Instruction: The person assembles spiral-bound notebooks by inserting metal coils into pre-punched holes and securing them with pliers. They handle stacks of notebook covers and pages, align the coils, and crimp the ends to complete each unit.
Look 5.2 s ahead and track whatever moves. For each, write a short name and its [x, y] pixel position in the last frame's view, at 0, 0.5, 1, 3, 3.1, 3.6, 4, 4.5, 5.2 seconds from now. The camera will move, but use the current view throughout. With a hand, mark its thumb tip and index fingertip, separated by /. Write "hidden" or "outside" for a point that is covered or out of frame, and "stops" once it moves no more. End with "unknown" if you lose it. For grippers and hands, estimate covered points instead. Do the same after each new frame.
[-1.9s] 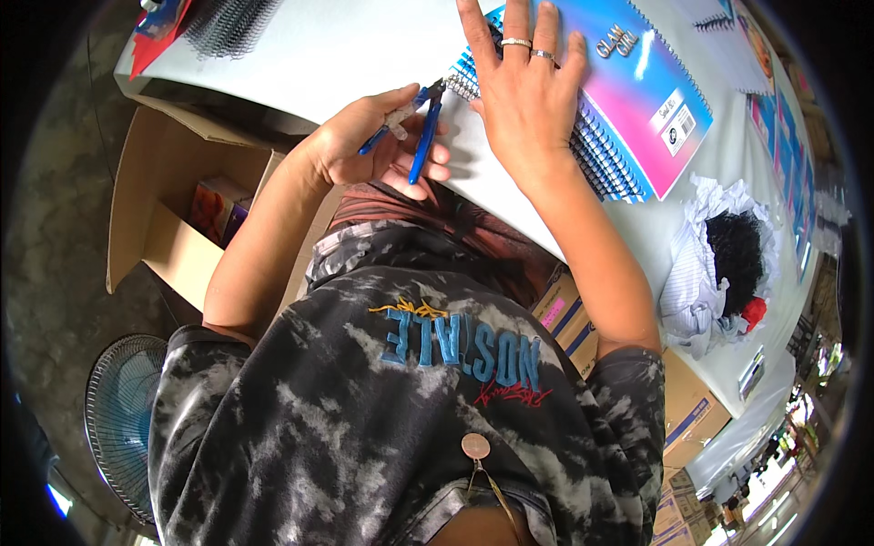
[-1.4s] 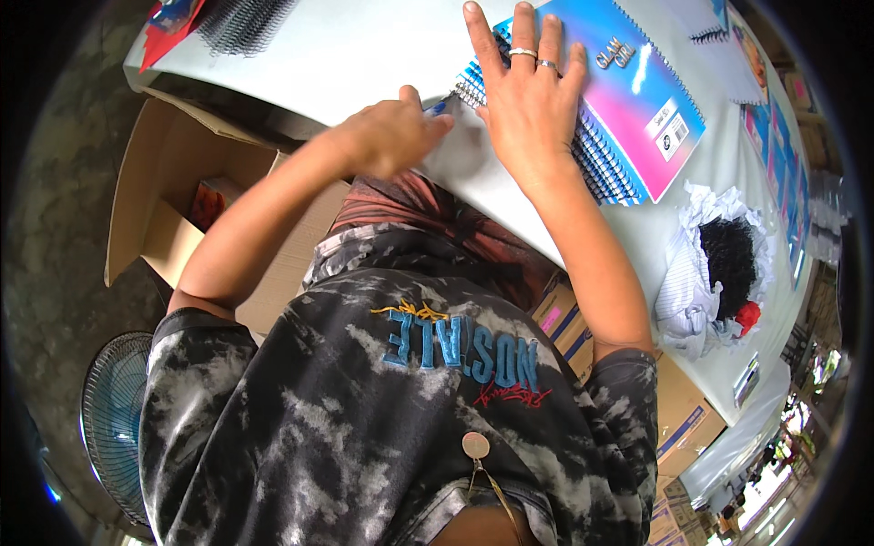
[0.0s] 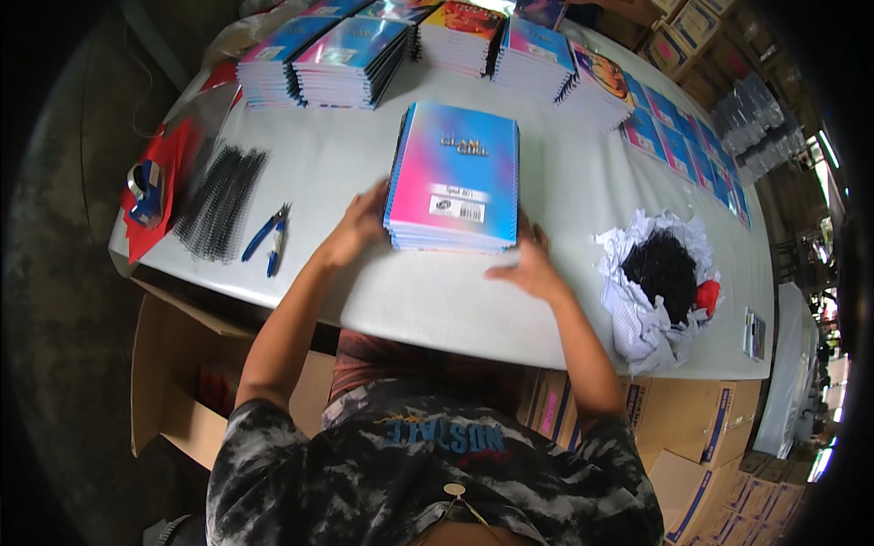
stack of blue spiral notebooks: [455, 175] [439, 102] [422, 64] [415, 79] stops
large open cardboard box: [198, 375] [198, 375] [198, 375] [237, 379] [238, 378] [236, 379] [243, 375] [231, 376] [232, 377]
left hand: [390, 201]/[400, 180] [401, 163]/[388, 138] [384, 123]/[361, 115] [262, 410]/[249, 404] [236, 428]/[209, 436] [248, 450]/[250, 460] [252, 451]/[250, 458] stops
right hand: [485, 264]/[510, 206] [452, 175]/[483, 132] [433, 131]/[471, 92] [388, 274]/[382, 222] [357, 328]/[340, 275] [282, 382]/[271, 359] [245, 371]/[254, 353] [232, 388]/[239, 382] [225, 360]/[233, 376]

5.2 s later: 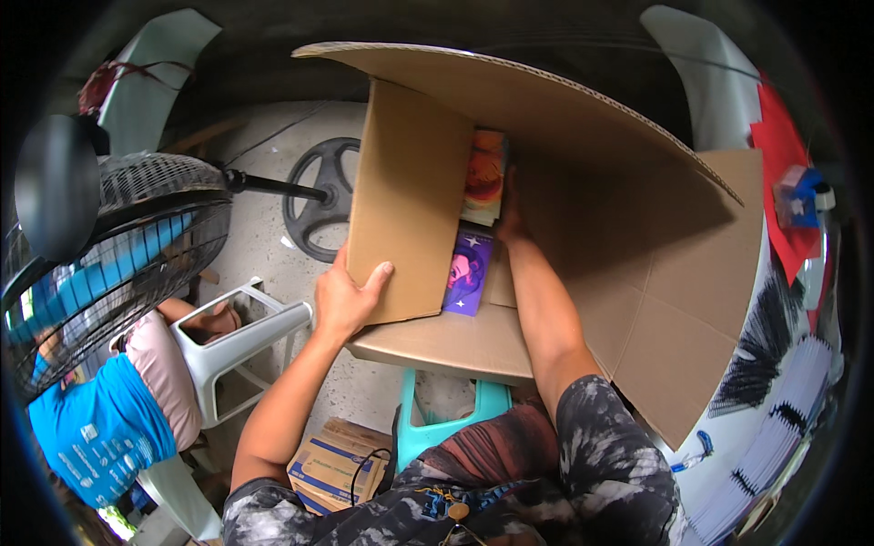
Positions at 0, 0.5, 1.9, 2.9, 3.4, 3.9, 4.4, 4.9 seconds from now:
large open cardboard box: [512, 232] [511, 227] [553, 193] stops
stack of unbound orange-cover notebooks: [485, 175] [488, 177] [538, 205] [573, 228] [574, 134] [654, 211] [661, 544] [674, 528]
left hand: [387, 267]/[359, 239] [394, 262]/[358, 232] [508, 191]/[524, 194] [534, 176]/[517, 155] [532, 111]/[530, 103] [589, 182]/[596, 152] outside/[694, 519] [707, 522]/[703, 496]
right hand: [513, 169]/[481, 168] [497, 181]/[480, 175] [573, 223]/[553, 216] [627, 223]/[609, 201] [616, 163]/[597, 145] [677, 296]/[663, 235] outside/[625, 544] [659, 540]/[657, 526]

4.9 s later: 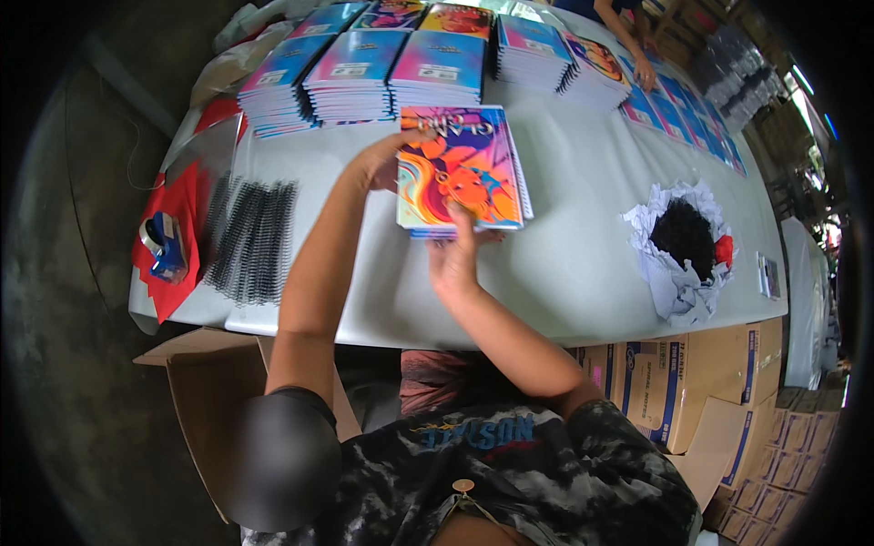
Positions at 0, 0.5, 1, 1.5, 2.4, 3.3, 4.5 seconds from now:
Glam Girl notebook: hidden [459, 172] [502, 270] [507, 274] [520, 262] [516, 274] [531, 272]
black spiral coil: hidden hidden hidden [334, 209] hidden [441, 246] [417, 339]
left hand: [430, 136]/[428, 145] [454, 235]/[459, 205] [437, 287]/[433, 257] [323, 216]/[308, 215] [450, 264]/[437, 230] [452, 258]/[455, 228] [479, 276]/[472, 265]
right hand: [454, 207]/[466, 196] [536, 255]/[500, 245] [536, 287]/[535, 275] [540, 279]/[538, 263] [554, 272]/[552, 250] [557, 287]/[552, 267] [574, 271]/[582, 262]

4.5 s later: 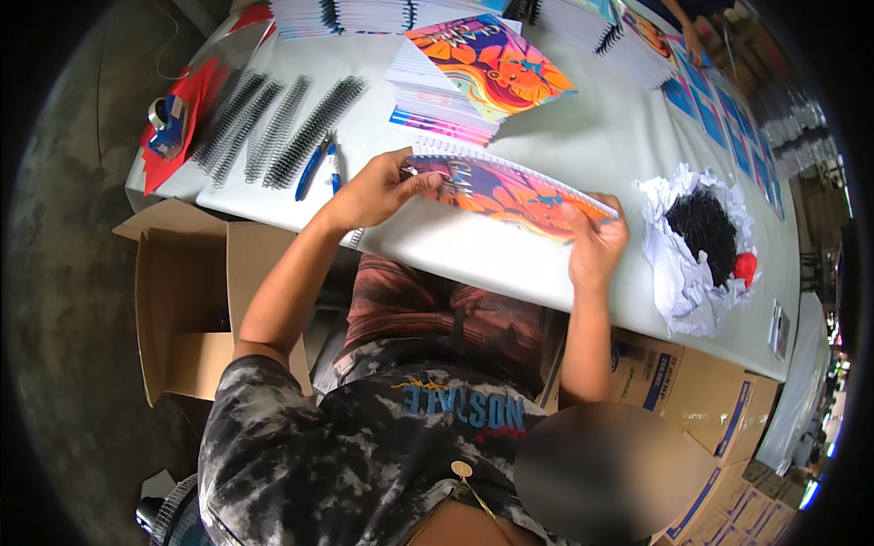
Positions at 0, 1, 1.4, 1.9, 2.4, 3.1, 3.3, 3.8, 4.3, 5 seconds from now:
Glam Girl notebook: [508, 191] [494, 200] [493, 201] [472, 220] [468, 230] [464, 240] [491, 241] [507, 246] [508, 260] [563, 259]
black spiral coil: [358, 235] [412, 131] [406, 129] [371, 143] [395, 169] [426, 211] [423, 180] [442, 171] [503, 185] [584, 211]
left hand: [443, 178]/[443, 170] [409, 133]/[403, 141] [402, 151]/[412, 127] [411, 239]/[374, 153] [419, 274]/[389, 186] [450, 271]/[434, 196] [452, 317]/[458, 239] [461, 310]/[464, 230] [493, 317]/[513, 251] [536, 199]/[545, 191]
right hand: [561, 203]/[575, 197] [544, 226]/[542, 201] [537, 230]/[534, 204] [500, 253]/[500, 225] [490, 263]/[494, 235] [490, 255]/[482, 235] [496, 244]/[491, 222] [474, 253]/[477, 221] [470, 257]/[481, 213] [564, 220]/[570, 214]

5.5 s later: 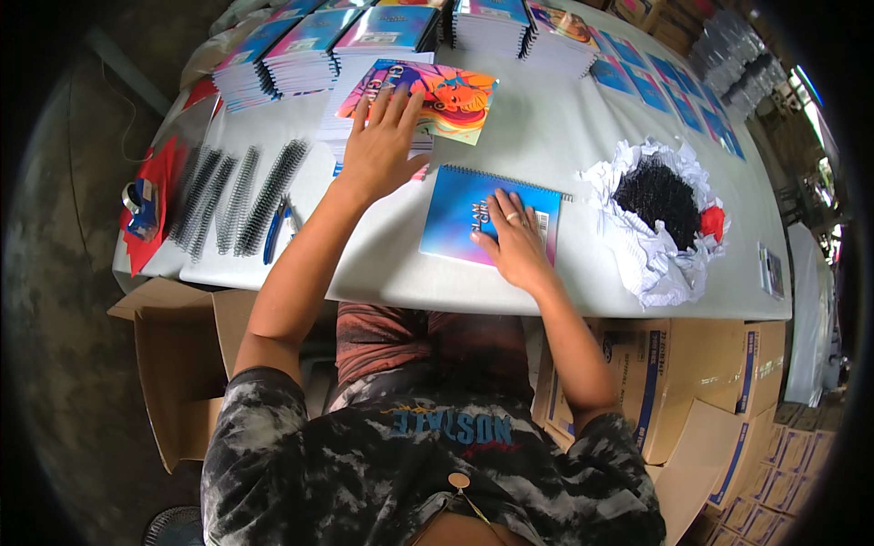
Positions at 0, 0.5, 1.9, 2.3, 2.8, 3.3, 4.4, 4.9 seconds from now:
Glam Girl notebook: [492, 218] [508, 205] stops
black spiral coil: [508, 180] [529, 172] stops
Glam Girl notebook: [417, 98] [436, 140] [428, 233] [438, 216] [435, 215] [432, 223] [414, 255] [415, 265]
black spiral coil: hidden hidden [256, 167] [339, 181] [313, 205] [323, 186] [313, 204] [323, 215]
left hand: [418, 143]/[425, 94] [442, 182]/[437, 137] [269, 160]/[257, 158] [331, 182]/[332, 199] [332, 162]/[331, 205] [340, 201]/[343, 174] [369, 282]/[315, 203] [386, 295]/[334, 218]
right hand: [485, 226]/[500, 196] [446, 211]/[435, 165] [471, 245]/[468, 216] [483, 233]/[479, 206] [479, 237]/[473, 213] [476, 240]/[467, 220] [454, 271]/[446, 250] [452, 278]/[442, 260]

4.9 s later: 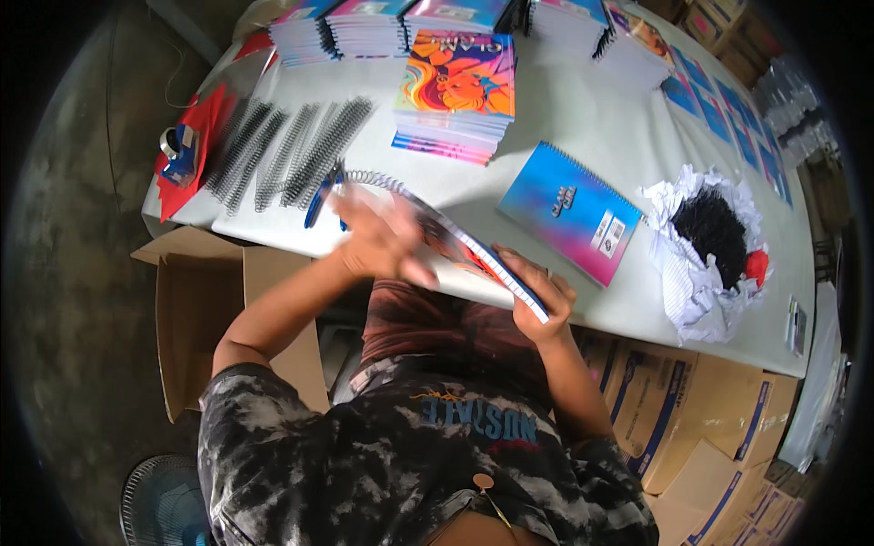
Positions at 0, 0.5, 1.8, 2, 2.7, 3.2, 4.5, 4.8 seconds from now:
Glam Girl notebook: [471, 250] [487, 250] [468, 263] [482, 249] [526, 197] [521, 279] [588, 200] [582, 196]
black spiral coil: [380, 182] [394, 175] [446, 254] [430, 198] [535, 192] [567, 252] [563, 234] [538, 212]
Glam Girl notebook: hidden hidden hidden hidden hidden hidden [476, 73] [476, 102]
left hand: [434, 275]/[392, 187] [431, 284]/[413, 204] [475, 295]/[437, 180] [473, 350]/[488, 276] [533, 328]/[530, 217] [511, 218]/[522, 205] [532, 205]/[535, 151] [466, 166]/[481, 140]
right hand: [507, 269]/[502, 250] [502, 268]/[501, 247] [475, 267]/[472, 239] [485, 260]/[484, 230] [487, 311]/[517, 210] [533, 232]/[542, 225] [590, 257]/[633, 241] [577, 257]/[592, 228]

